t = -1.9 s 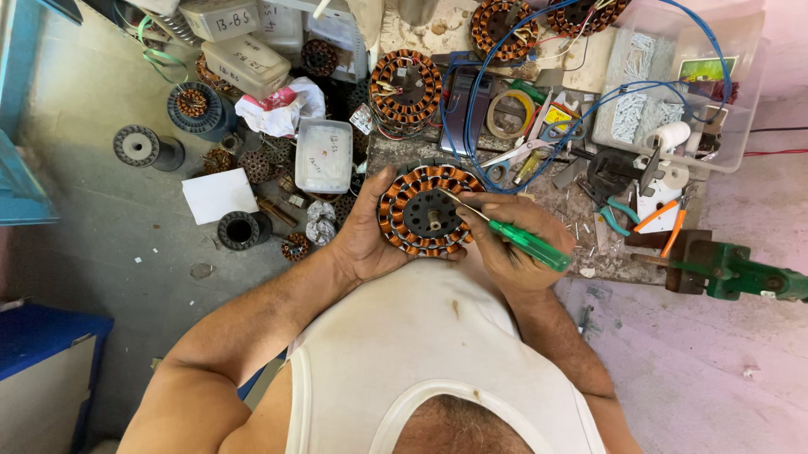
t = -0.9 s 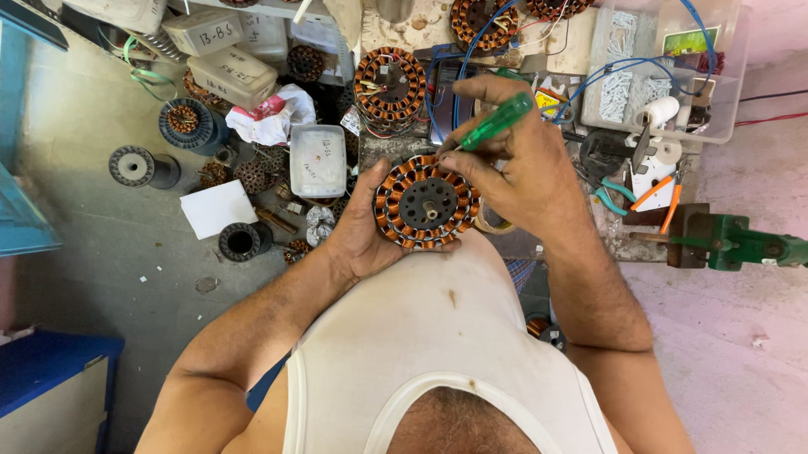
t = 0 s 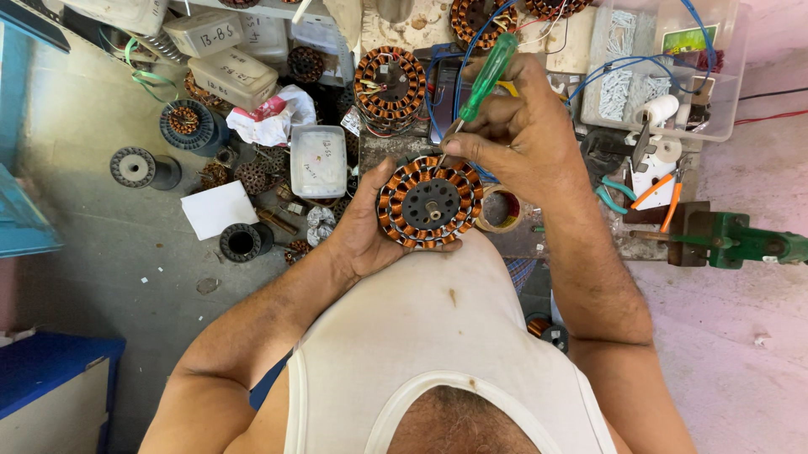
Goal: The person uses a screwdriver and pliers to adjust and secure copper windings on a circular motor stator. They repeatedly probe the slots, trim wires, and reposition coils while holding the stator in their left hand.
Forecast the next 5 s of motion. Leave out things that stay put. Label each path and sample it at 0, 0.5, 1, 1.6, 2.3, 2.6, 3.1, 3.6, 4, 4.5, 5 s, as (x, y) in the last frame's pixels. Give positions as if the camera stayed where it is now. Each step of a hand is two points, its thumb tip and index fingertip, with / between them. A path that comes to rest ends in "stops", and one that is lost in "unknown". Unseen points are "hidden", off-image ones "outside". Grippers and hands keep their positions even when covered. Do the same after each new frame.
green-handled screwdriver: (475, 98) (463, 103) (462, 97) (476, 111) (482, 220) (530, 188) (521, 173) (507, 187) (526, 188) (512, 187) (514, 192)
left hand: (381, 155)/(446, 170) (380, 154)/(443, 166) (381, 153)/(446, 167) (383, 156)/(443, 166) (380, 158)/(431, 161) (377, 155)/(440, 162) stops
right hand: (452, 140)/(476, 72) (441, 146)/(467, 83) (444, 143)/(466, 85) (449, 154)/(470, 94) (450, 205)/(467, 203) (493, 185)/(522, 172) (485, 171)/(516, 155) (467, 189)/(508, 171) (483, 183)/(523, 169) (471, 180)/(508, 168) (473, 174)/(513, 172)

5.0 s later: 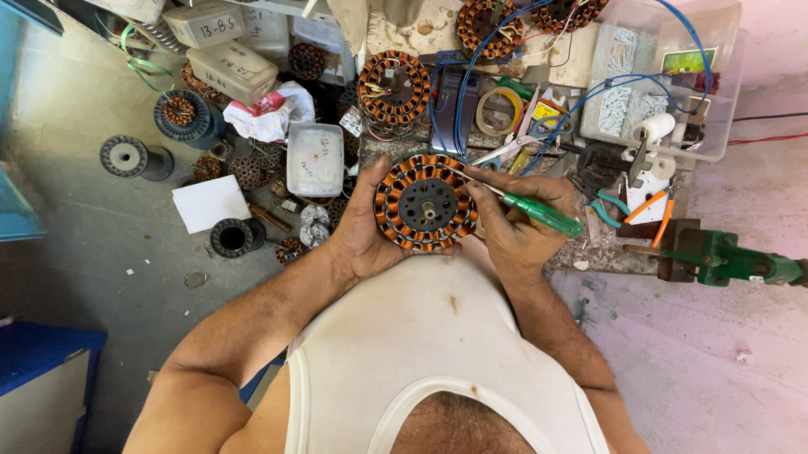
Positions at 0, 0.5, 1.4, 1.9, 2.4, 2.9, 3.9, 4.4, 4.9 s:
green-handled screwdriver: (519, 203) (498, 206) (505, 187) (506, 187) (501, 188) (508, 191) (502, 207) (484, 213) (479, 203)
right hand: (479, 184)/(519, 184) (459, 189)/(487, 188) (467, 180)/(491, 171) (464, 186)/(493, 177) (459, 188)/(488, 178) (465, 189)/(494, 177) (457, 191)/(478, 191) (449, 192)/(462, 192) (448, 192)/(464, 186)

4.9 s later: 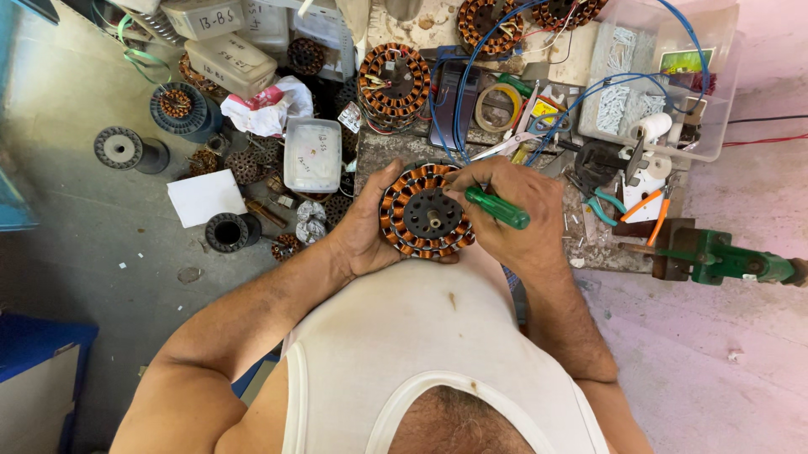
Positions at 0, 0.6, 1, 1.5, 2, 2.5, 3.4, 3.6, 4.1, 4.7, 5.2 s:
copper-wound motor stator: (431, 212) (436, 200) (333, 214) (430, 197) (432, 185) (435, 187) (435, 189) (435, 192) (439, 193) stops
green-handled screwdriver: (482, 201) (562, 154) (522, 178) stops
teal-handled needle-nose pliers: (593, 197) (593, 197) (593, 197) (604, 190) (599, 217) (598, 209) (523, 216) (518, 218) (510, 217) (507, 210) (522, 210)
left hand: (394, 159)/(451, 178) (391, 156)/(448, 167) (259, 193)/(342, 175) (383, 159)/(440, 166) (387, 146)/(446, 158) (392, 146)/(447, 163) (391, 148)/(449, 163) (394, 157)/(440, 157) (402, 158)/(446, 159) (404, 161)/(443, 154) (420, 177)/(437, 167)
right hand: (449, 190)/(466, 184) (537, 185)/(555, 158) (453, 162)/(458, 145) (602, 189)/(612, 181) (591, 222)/(612, 218) (604, 232)/(589, 214) (515, 245)/(503, 245) (511, 248)/(498, 245) (502, 243)/(497, 251) (504, 234)/(490, 242) (511, 234)/(505, 245)

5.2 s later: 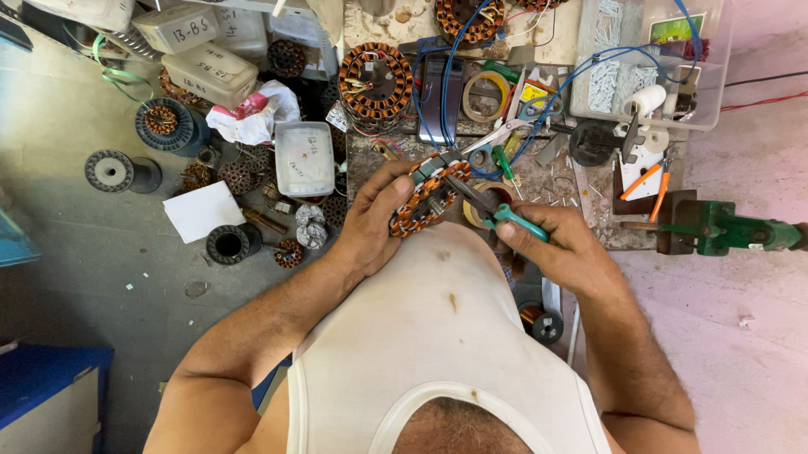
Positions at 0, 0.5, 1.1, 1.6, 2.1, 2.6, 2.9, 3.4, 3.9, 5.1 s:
copper-wound motor stator: (428, 194) (420, 191) (424, 190) (427, 192) (425, 191) (425, 191) (424, 193) (414, 188) (408, 192) (405, 193)
teal-handled needle-nose pliers: (500, 213) (495, 221) (494, 218) (513, 211) (492, 211) (490, 208) (487, 222) (508, 226) (545, 200) hidden
left hand: (404, 181)/(421, 168) (383, 153)/(428, 164) (389, 158)/(425, 161) (397, 158)/(427, 163) (389, 154)/(429, 165) (387, 155)/(432, 166) (385, 158)/(426, 162) (374, 157)/(417, 159) (356, 156)/(422, 162) (353, 157)/(416, 163)
right hand: (501, 231)/(497, 241) (487, 230)/(506, 231) (498, 208)/(489, 216) (497, 212)/(516, 216) (493, 213)/(516, 203) (488, 212)/(509, 217) (506, 194)/(511, 229) (517, 230)/(521, 259) (549, 211)/(569, 222) (514, 192)/(519, 180)

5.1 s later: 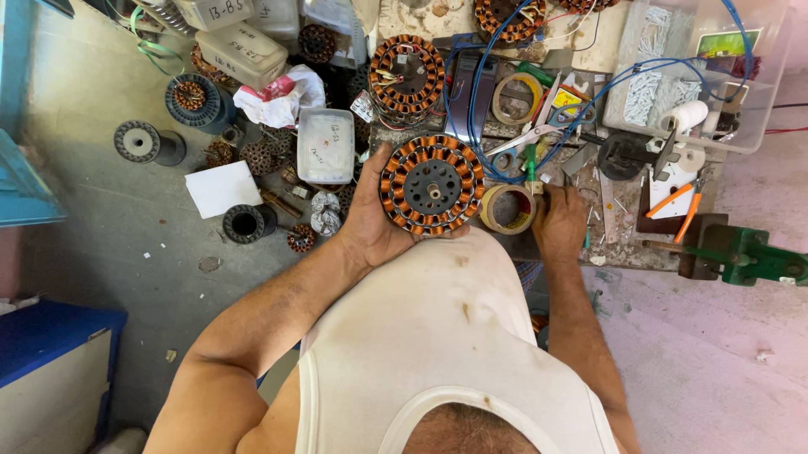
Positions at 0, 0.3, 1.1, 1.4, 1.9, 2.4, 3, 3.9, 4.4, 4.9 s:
copper-wound motor stator: (432, 185) (435, 186) (458, 196) (453, 197) (454, 203) (451, 202) (452, 202) (462, 203) stops
green-handled screwdriver: (530, 173) (532, 174) (563, 156) (641, 163) (615, 224) (555, 269) (572, 263) (608, 294) (629, 265) (624, 247)
left hand: (383, 143)/(446, 155) (388, 144)/(451, 157) (457, 237)/(437, 186) (471, 249)/(450, 215) (467, 253)/(452, 233) (469, 254)/(451, 235) (465, 254)/(447, 237) (473, 253)/(463, 238) (478, 253)/(460, 239) (476, 262)/(495, 195)
right hand: (539, 193)/(546, 181) (535, 186)/(545, 182) (549, 168)/(558, 167) (574, 185)/(612, 156) (544, 236)/(588, 222) (501, 254)/(516, 259) (512, 249)/(536, 252) (512, 269)/(531, 275) (526, 250)/(550, 251) (529, 241)/(559, 237)

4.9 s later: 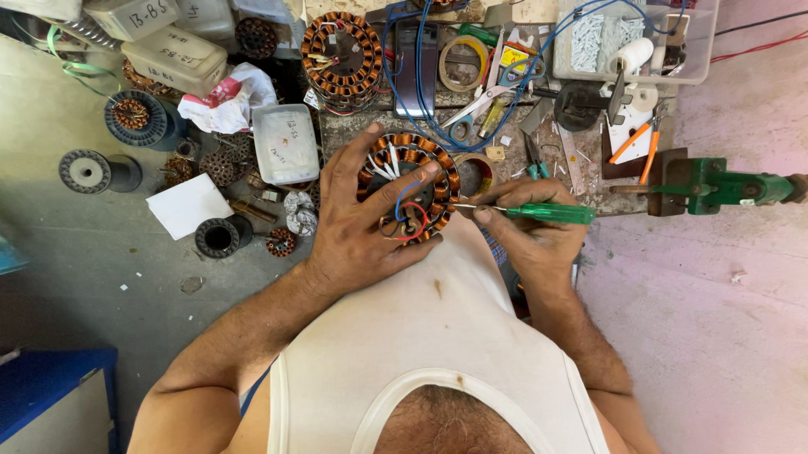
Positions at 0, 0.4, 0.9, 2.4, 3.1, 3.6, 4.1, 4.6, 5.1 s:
green-handled screwdriver: (525, 211) (523, 199) (516, 198) (503, 159) (478, 175) (473, 194) (490, 189) (467, 199) (450, 243)
left hand: (433, 242)/(432, 172) (430, 241)/(432, 223) (434, 243)/(437, 215) (357, 147)/(407, 139) (359, 156)/(391, 140) (349, 158)/(381, 130) (363, 164)/(386, 139) (374, 168)/(388, 145) (372, 161)/(394, 141)
right hand: (482, 212)/(509, 202) (481, 206)/(506, 191) (480, 207)/(506, 188) (464, 166)/(491, 145) (436, 170)/(463, 161) (432, 180)/(461, 171) (443, 178)/(478, 167) (434, 192)/(451, 181) (429, 219)/(433, 213)

